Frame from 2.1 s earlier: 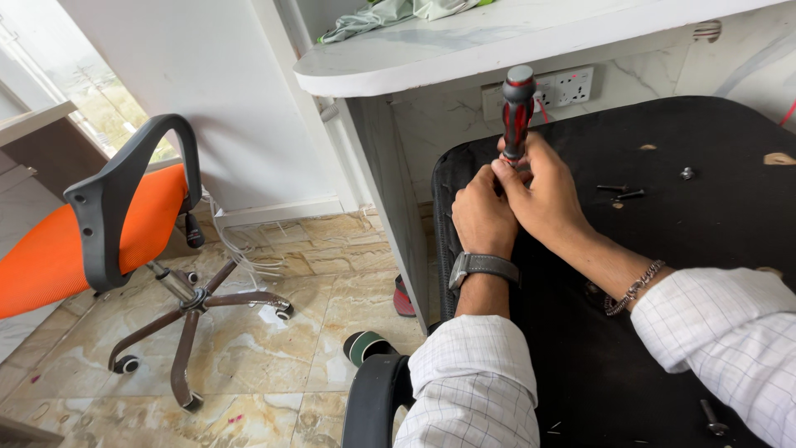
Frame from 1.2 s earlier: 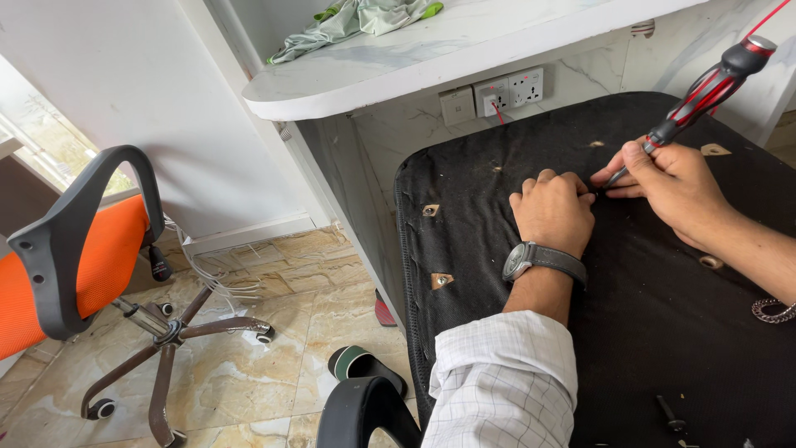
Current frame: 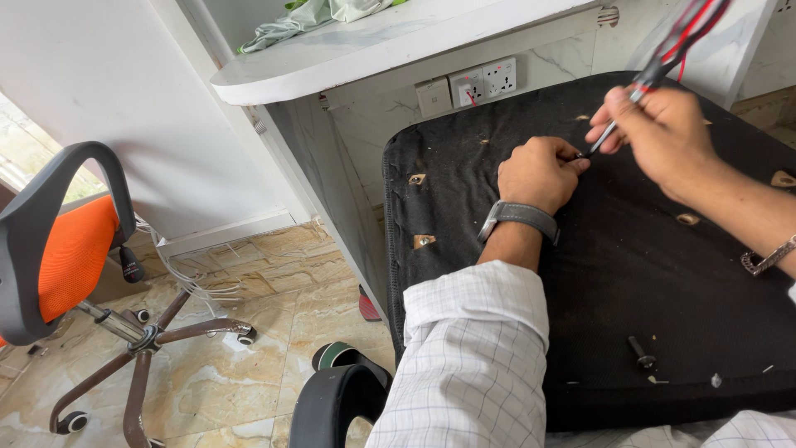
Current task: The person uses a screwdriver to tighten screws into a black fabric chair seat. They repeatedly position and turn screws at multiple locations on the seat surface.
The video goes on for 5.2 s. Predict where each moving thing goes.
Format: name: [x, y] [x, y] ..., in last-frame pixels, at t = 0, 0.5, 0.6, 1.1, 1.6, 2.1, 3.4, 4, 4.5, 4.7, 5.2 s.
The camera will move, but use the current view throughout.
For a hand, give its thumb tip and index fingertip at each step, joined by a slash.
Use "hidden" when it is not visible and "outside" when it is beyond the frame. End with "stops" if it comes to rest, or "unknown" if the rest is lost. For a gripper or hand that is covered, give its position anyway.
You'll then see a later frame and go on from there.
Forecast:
red and black screwdriver: [654, 72] [678, 63] [676, 66] [758, 110] [759, 115] [756, 111] [740, 124] [727, 124] [717, 130] [738, 135] [735, 129]
small black screw: [580, 157] [591, 155] [595, 157] [669, 196] [683, 209] [678, 204] hidden hidden hidden hidden hidden
left hand: [590, 162]/[578, 161] [608, 162]/[589, 163] [611, 165]/[591, 166] [683, 208]/[670, 199] [694, 221]/[683, 209] [701, 220]/[672, 210] [700, 211]/[661, 209] [695, 214]/[664, 202] [693, 212]/[662, 202] stops
right hand: [617, 91]/[601, 122] [636, 85]/[616, 120] [636, 93]/[618, 124] [724, 123]/[707, 154] [714, 152]/[704, 172] [709, 158]/[690, 171] [709, 172]/[685, 174] [702, 182]/[683, 183] [695, 185]/[675, 189] [688, 188]/[685, 189] [692, 184]/[686, 185]

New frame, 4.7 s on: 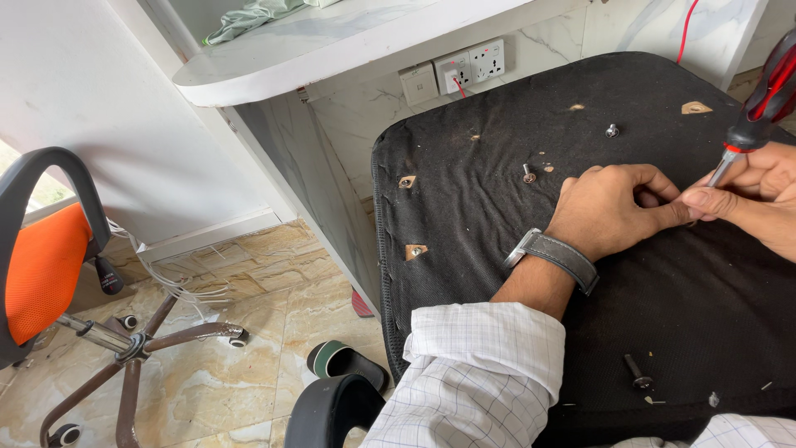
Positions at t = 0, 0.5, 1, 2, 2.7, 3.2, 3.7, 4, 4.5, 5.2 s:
red and black screwdriver: [748, 133] [744, 127] [753, 129] [759, 136] [747, 122] [745, 128] [743, 129] [745, 121] [740, 117] [757, 129]
right hand: [694, 189]/[690, 189] [698, 185]/[691, 186] [698, 184]/[690, 189] [698, 185]/[682, 190] [696, 184]/[695, 183] [699, 185]/[695, 188] [696, 185]/[691, 185] [712, 179]/[686, 181] [713, 178]/[689, 179] [701, 179]/[689, 187]

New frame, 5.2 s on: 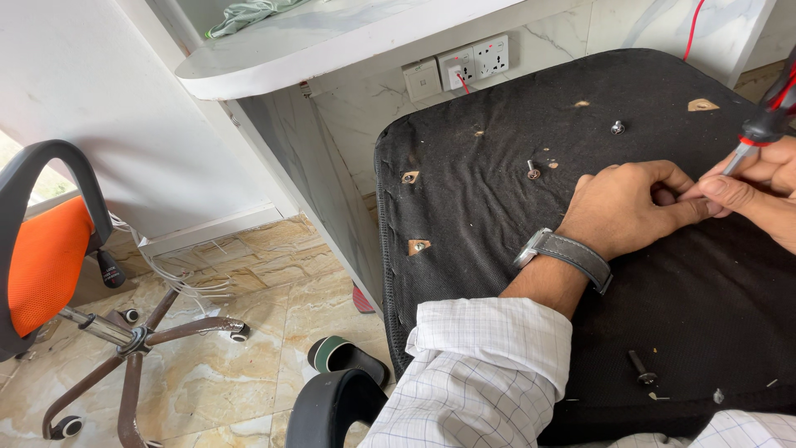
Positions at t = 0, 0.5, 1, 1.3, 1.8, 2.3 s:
red and black screwdriver: [762, 127] [761, 131] [759, 126] [748, 116] [756, 133] [732, 132]
right hand: [705, 177]/[693, 186] [704, 183]/[695, 186] [702, 182]/[694, 188] [719, 169]/[685, 173] [702, 187]/[693, 189] [705, 188]/[691, 183]

